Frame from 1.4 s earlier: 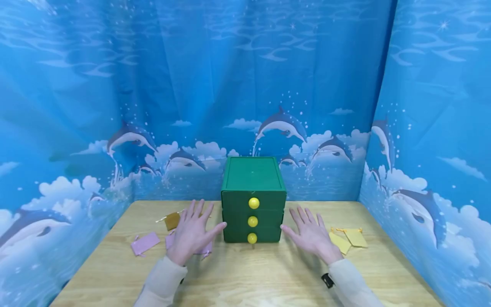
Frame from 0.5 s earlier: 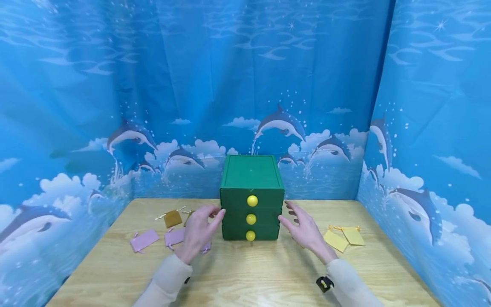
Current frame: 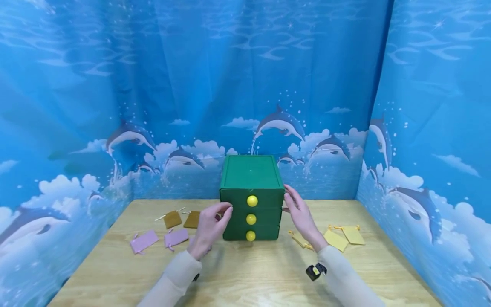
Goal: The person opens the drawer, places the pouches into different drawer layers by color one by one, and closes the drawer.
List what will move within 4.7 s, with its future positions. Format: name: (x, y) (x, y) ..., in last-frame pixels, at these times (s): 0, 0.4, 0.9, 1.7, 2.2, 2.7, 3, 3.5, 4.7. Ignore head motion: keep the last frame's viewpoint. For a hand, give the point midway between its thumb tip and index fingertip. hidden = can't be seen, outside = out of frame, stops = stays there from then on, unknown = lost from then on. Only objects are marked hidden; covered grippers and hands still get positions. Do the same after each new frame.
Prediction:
green drawer with yellow knob: (252, 199) (252, 199) (252, 199) (252, 199) (252, 201) (251, 204) (252, 207) (252, 209) (252, 216)
left hand: (232, 208) (241, 206) (251, 203) (255, 202) (254, 205) (254, 210) (255, 213) (254, 216) (255, 227)
right hand: (284, 189) (282, 179) (277, 178) stops

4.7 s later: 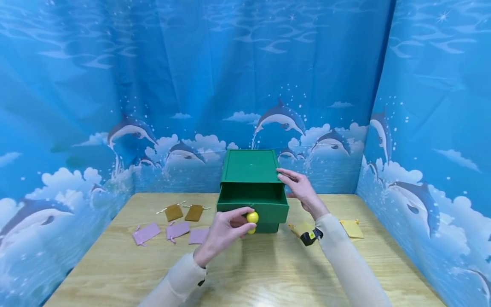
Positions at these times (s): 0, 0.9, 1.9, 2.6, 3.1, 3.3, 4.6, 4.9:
left hand: (256, 220) (248, 219) (210, 211) (208, 212) (207, 226) (206, 229) (208, 237) (209, 238)

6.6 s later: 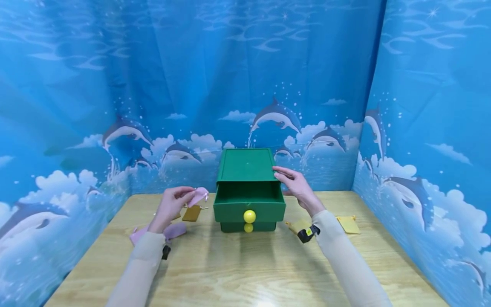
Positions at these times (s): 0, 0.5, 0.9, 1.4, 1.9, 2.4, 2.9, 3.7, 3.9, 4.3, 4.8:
pink drawstring pouch: (197, 197) (199, 184) (208, 179) (223, 179) (238, 182) (250, 185) (256, 187) (260, 194) (262, 195) (264, 198) (262, 201)
left hand: (194, 192) (196, 179) (203, 174) (219, 175) (235, 179) (248, 181) (255, 183) (261, 191) (262, 192) (263, 193) (261, 189)

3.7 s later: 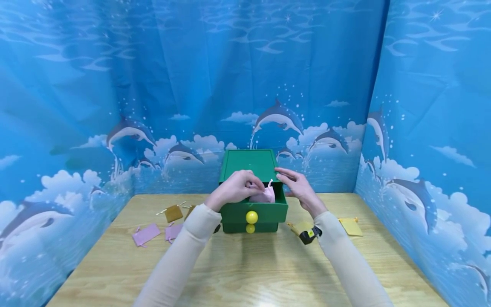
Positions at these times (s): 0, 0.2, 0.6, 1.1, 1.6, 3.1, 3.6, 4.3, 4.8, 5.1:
left hand: (263, 192) (264, 193) (266, 194) (264, 190) (255, 184) (199, 189) (195, 201) (182, 215) (173, 220) (171, 226)

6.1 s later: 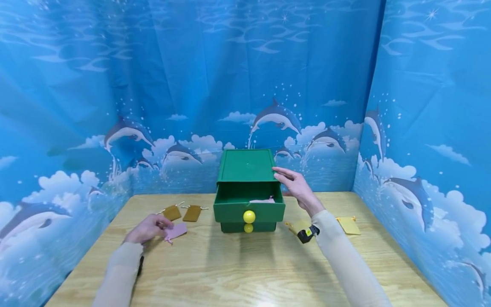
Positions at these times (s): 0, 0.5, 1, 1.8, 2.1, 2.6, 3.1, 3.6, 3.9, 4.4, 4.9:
pink drawstring pouch: (176, 230) (176, 231) (176, 230) (181, 221) (184, 213) (190, 202) (195, 193) (202, 183) (208, 180) (223, 180) (241, 185)
left hand: (168, 233) (169, 232) (170, 232) (175, 219) (178, 211) (184, 202) (188, 193) (191, 181) (197, 177) (212, 176) (230, 182)

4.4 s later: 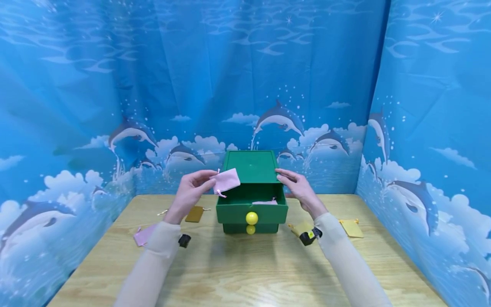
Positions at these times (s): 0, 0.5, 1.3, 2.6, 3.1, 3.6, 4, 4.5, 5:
pink drawstring pouch: (226, 181) (244, 186) (253, 196) (256, 200) stops
left hand: (215, 176) (233, 183) (245, 191) (243, 187) (226, 183) (209, 185) (199, 189) (186, 193) (181, 206)

